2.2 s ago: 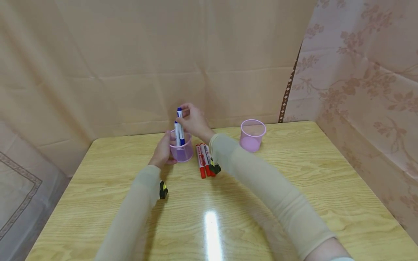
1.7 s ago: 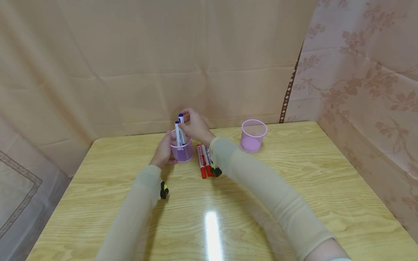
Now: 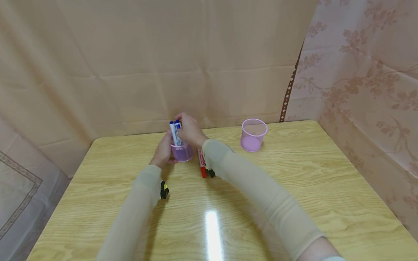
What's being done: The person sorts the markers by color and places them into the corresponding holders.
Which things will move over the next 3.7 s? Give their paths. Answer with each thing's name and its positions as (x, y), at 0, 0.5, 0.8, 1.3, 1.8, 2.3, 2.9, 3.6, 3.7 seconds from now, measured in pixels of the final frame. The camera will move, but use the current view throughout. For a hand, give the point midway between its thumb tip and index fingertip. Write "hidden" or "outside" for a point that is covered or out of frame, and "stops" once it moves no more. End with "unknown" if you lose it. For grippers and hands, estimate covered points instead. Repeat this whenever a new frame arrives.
left hand: (175, 134) (174, 134) (175, 135) (175, 135) (175, 134) (174, 133) (173, 131) (186, 118) (192, 118)
right hand: (180, 126) (180, 128) (180, 128) (180, 127) (181, 126) (182, 127) (184, 124) (220, 107) (226, 106)

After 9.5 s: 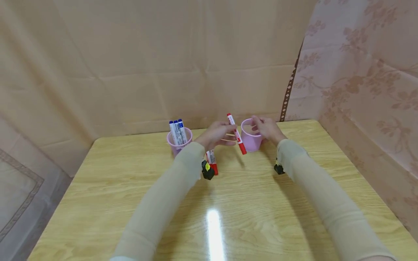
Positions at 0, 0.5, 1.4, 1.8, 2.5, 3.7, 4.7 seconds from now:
red-capped white marker: (236, 133) (240, 122) (241, 116) (243, 118) (246, 122) (252, 127) (257, 130)
left hand: (238, 128) (239, 114) (235, 106) (236, 105) (241, 109) (253, 116) (256, 117)

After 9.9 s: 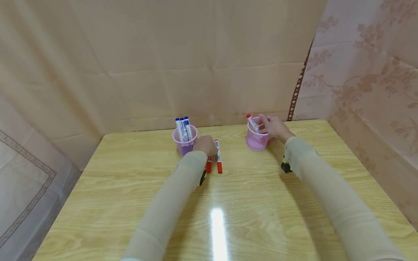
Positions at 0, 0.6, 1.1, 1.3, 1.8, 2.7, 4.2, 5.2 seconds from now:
red-capped white marker: (209, 157) (209, 157) (214, 154) (220, 152) (232, 149) (250, 135) (249, 118) (249, 120)
left hand: (214, 151) (214, 151) (218, 148) (221, 147) (234, 147) (251, 125) (241, 104) (243, 107)

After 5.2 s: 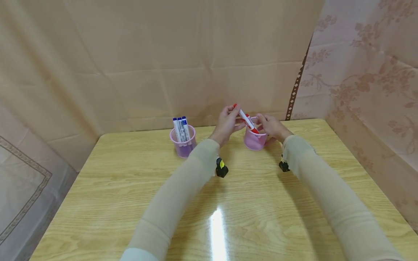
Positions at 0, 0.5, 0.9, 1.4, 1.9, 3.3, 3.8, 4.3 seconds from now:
red-capped white marker: (247, 120) (249, 121) (251, 123) (254, 127) (255, 129) stops
left hand: (241, 107) (245, 109) (247, 110) (251, 115) (254, 117) (251, 120) (249, 122) (243, 121)

